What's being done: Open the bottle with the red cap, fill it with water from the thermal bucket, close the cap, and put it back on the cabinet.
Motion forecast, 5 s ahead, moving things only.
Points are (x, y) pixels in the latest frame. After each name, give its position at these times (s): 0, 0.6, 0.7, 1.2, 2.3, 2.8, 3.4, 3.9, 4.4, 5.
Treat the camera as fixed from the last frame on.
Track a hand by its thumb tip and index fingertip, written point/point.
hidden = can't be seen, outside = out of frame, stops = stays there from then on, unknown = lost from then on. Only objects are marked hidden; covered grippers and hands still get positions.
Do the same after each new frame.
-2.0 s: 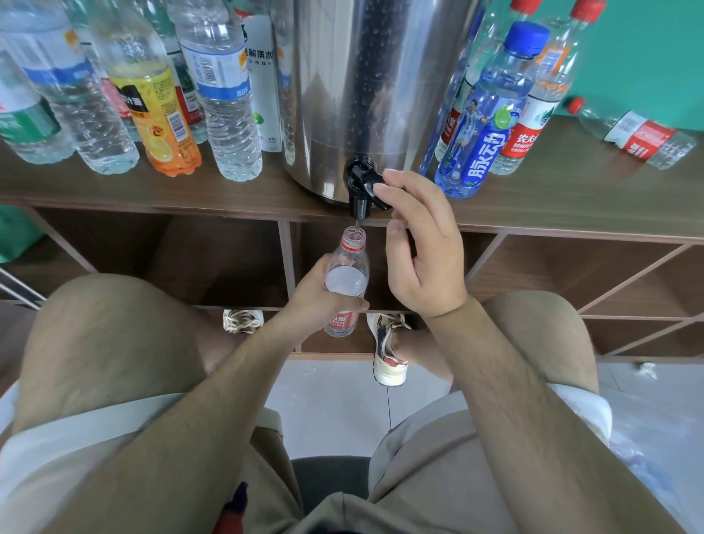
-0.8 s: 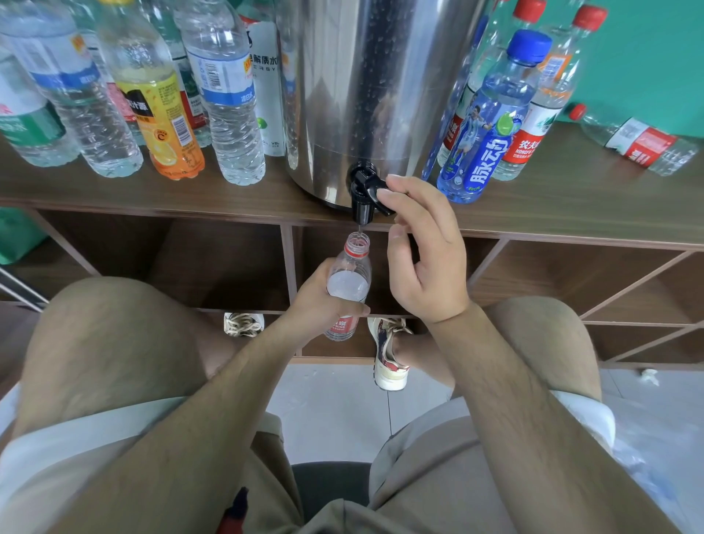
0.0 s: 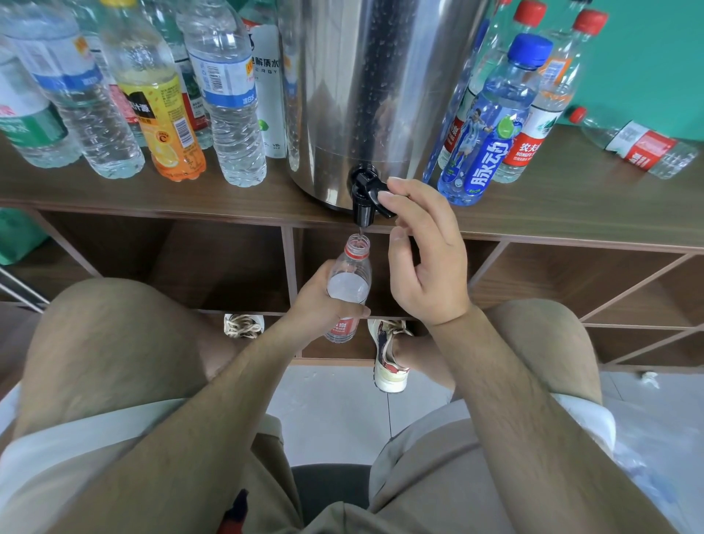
right hand: (404, 226)/(387, 193) (405, 225)/(388, 191) (405, 225)/(386, 191) (409, 222)/(389, 189) (408, 224)/(388, 189) (411, 224)/(390, 190) (411, 224)/(389, 190) (410, 224)/(388, 191) (410, 223)/(389, 190) (400, 209)/(388, 191)

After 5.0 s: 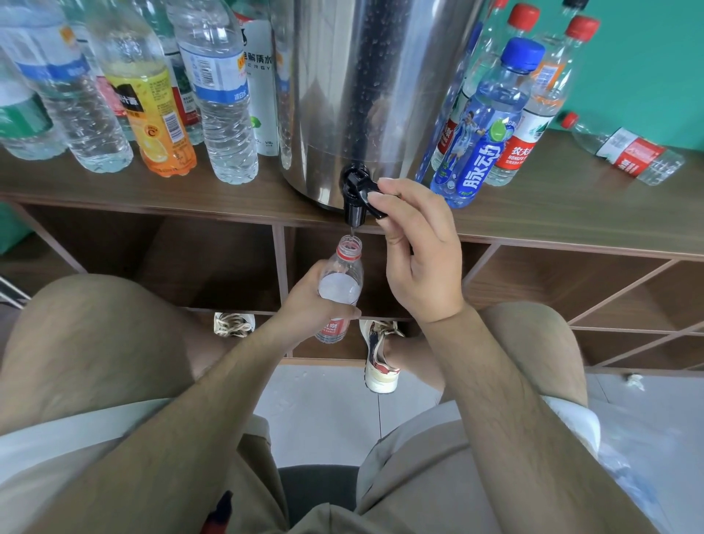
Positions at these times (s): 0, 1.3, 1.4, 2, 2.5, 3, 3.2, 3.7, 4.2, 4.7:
clear water bottle with red and white label: (340, 290) (341, 278) (342, 277) (342, 277) (341, 277) (345, 286) (351, 296) (356, 299) (366, 300) (361, 286)
red bottle cap: hidden hidden hidden (422, 212) (422, 204) (401, 243) (399, 251) (407, 259) hidden hidden
black tap lever: (370, 197) (358, 174) (355, 157) stops
left hand: (362, 313)/(341, 265) (362, 301)/(344, 255) (363, 299)/(344, 256) (363, 300)/(346, 253) (363, 300)/(342, 254) (366, 312)/(348, 263) (372, 321)/(357, 271) (371, 329)/(367, 276) (382, 331)/(377, 267) (379, 314)/(363, 254)
right hand: (391, 210)/(379, 191) (398, 165)/(371, 166) (380, 145)/(361, 151) (407, 227)/(419, 211) (412, 210)/(420, 204) (397, 256)/(398, 242) (395, 267)/(394, 239) (411, 277)/(400, 250) (409, 233)/(444, 270) (404, 215)/(441, 256)

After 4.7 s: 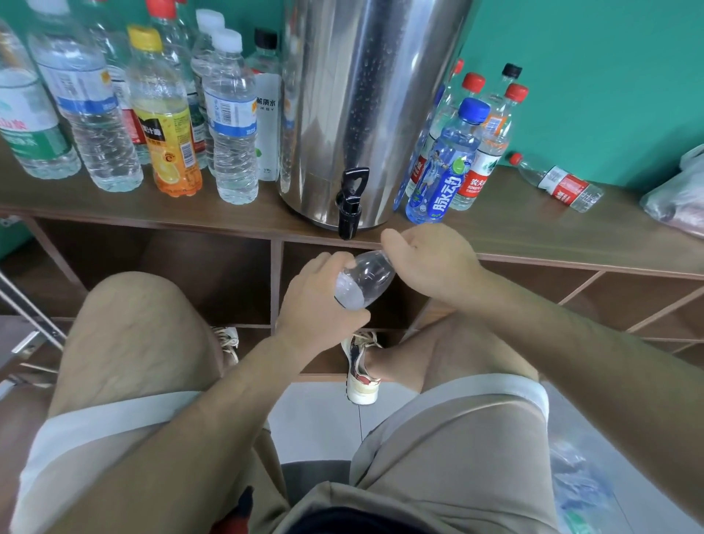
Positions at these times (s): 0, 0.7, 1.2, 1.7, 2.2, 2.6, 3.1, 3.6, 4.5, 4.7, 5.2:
clear water bottle with red and white label: (352, 290) (493, 216) (505, 186) (487, 172) stops
red bottle cap: hidden (531, 155) (533, 126) (527, 108) stops
clear water bottle with red and white label: (562, 186) (562, 186) (562, 186) (562, 186) (562, 186) (562, 186) (557, 184) (583, 223) (331, 288) (309, 288) (307, 290)
red bottle cap: (516, 160) (516, 160) (516, 160) (516, 160) (516, 160) (516, 160) (518, 158) (561, 183) hidden hidden hidden
left hand: (367, 313)/(353, 263) (522, 235)/(489, 194) (496, 229)/(499, 176) (470, 240)/(480, 213) (523, 246)/(533, 214) (551, 219)/(570, 191) (562, 195)/(566, 173) (587, 229)/(587, 221) (333, 318)/(341, 253) (303, 313)/(316, 263) (309, 316)/(316, 279)
right hand: (388, 229)/(418, 262) (502, 171)/(532, 164) (511, 146)/(537, 127) (475, 200)/(513, 164) (535, 240)/(559, 213) (556, 216)/(604, 200) (559, 200)/(579, 191) (568, 265)/(602, 246) (403, 241)/(388, 283) (384, 257)/(383, 309) (367, 259)/(367, 277)

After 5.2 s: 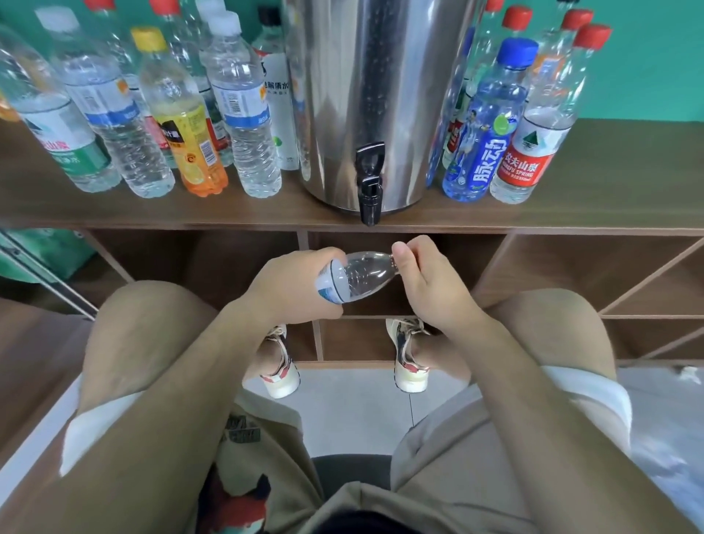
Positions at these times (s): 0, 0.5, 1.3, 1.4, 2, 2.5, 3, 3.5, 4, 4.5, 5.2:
clear water bottle with red and white label: (336, 282) (327, 287) (353, 281) (355, 283) (360, 279) stops
red bottle cap: hidden (399, 254) (438, 207) (439, 207) hidden hidden hidden hidden (437, 206) stops
black tap lever: (370, 161) (370, 161) (370, 161) (370, 161) (370, 162) (367, 188) (388, 198) (390, 201) stops
left hand: (339, 309)/(345, 269) (340, 313)/(348, 277) (370, 313)/(360, 264) (371, 316)/(360, 267) (381, 309)/(366, 261) (386, 306)/(370, 257) (386, 307)/(370, 255) (382, 309)/(362, 262) (383, 307)/(365, 261) stops
right hand: (396, 245)/(398, 265) (404, 262)/(389, 245) (431, 214)/(444, 197) (430, 214)/(444, 196) (365, 171)/(346, 165) (397, 205)/(371, 187) (395, 205)/(397, 195) (407, 225)/(398, 191) (373, 245)/(382, 210) (355, 267)/(362, 238) (357, 266)/(363, 237)

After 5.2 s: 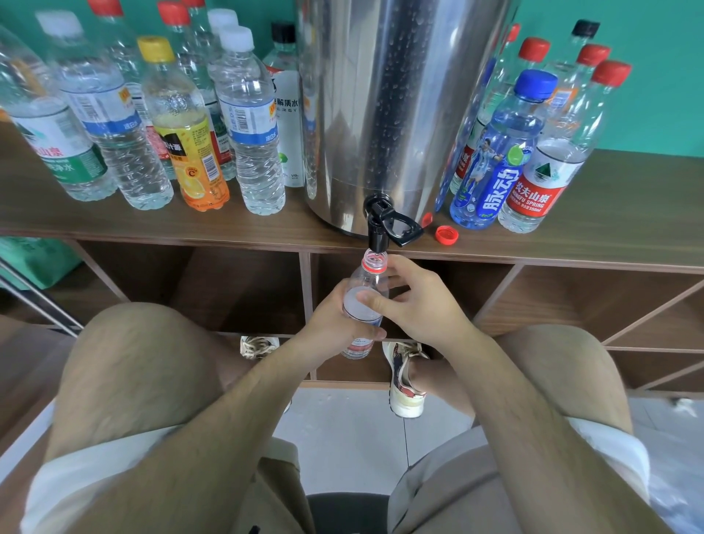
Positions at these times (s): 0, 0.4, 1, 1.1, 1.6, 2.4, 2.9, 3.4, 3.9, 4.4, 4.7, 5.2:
left hand: (385, 333)/(371, 286) (386, 333)/(371, 287) (386, 333)/(371, 287) (386, 334)/(371, 287) (387, 334)/(372, 286) (387, 334)/(373, 287) (388, 335)/(373, 287) (387, 335)/(374, 287) (387, 336)/(374, 287) (387, 337)/(373, 290) (391, 332)/(368, 273) (393, 314)/(368, 264)

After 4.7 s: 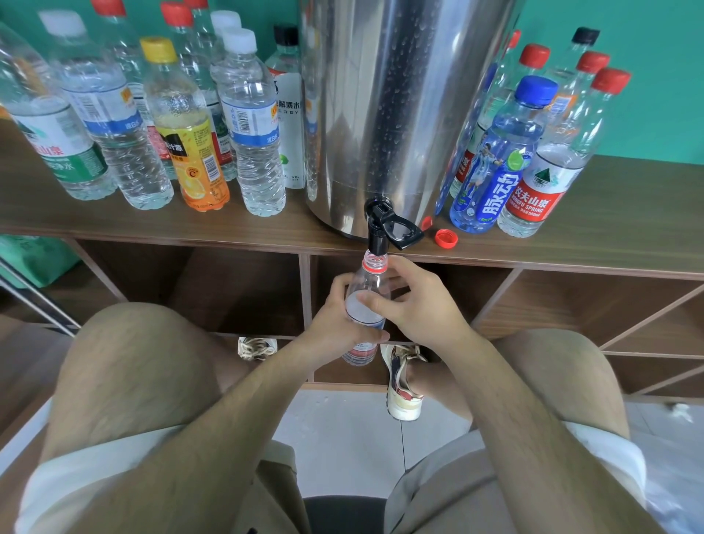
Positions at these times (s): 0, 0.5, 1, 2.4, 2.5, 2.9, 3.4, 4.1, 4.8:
left hand: (390, 334)/(368, 275) (391, 317)/(367, 266) (385, 308)/(368, 263) (389, 321)/(367, 278) stops
right hand: (360, 294)/(368, 263) (358, 293)/(368, 262) (369, 303)/(377, 259) (355, 337)/(362, 294) (359, 342)/(369, 291) (412, 249)/(429, 216) (402, 243)/(404, 229) (410, 248)/(405, 230) (407, 277)/(406, 278)

